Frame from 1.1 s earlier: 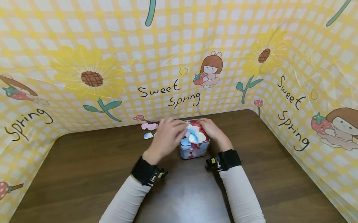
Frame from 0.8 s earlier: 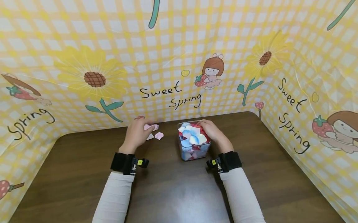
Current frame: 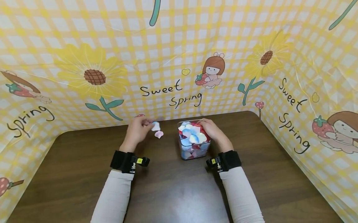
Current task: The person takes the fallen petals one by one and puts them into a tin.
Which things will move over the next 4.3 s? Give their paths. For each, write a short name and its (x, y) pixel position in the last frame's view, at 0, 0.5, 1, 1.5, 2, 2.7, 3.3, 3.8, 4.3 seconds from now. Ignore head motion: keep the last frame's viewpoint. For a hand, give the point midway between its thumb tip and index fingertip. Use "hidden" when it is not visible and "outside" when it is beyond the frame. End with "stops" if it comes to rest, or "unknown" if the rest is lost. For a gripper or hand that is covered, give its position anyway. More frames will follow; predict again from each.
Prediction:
blue and white petal: (156, 126) (202, 136) hidden hidden hidden hidden hidden hidden hidden
pink petal: (159, 134) (159, 134) (159, 134) (159, 134) (164, 125) (197, 130) (193, 127) stops
pink petal: (146, 125) (146, 125) (146, 125) (146, 125) (146, 125) (146, 125) (146, 125) (146, 127) (142, 116)
left hand: (149, 123) (196, 134) (174, 118) (153, 134) (161, 123) (188, 134) (146, 120) (141, 129) (139, 116)

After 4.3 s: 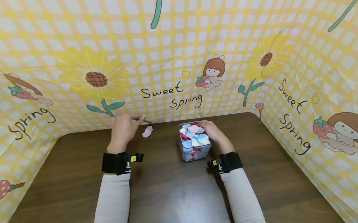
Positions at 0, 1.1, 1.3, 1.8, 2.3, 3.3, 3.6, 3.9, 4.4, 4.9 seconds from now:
pink petal: (143, 118) (195, 134) stops
pink petal: (147, 133) (147, 133) (147, 133) (148, 133) (173, 125) (185, 137) stops
pink petal: (149, 129) (149, 129) (149, 129) (149, 129) (149, 129) (149, 129) (150, 130) (152, 124) (190, 128) (186, 128)
left hand: (140, 118) (162, 123) (144, 126) (140, 133) (163, 126) (143, 126) (146, 131) (149, 123) (182, 129) (171, 125)

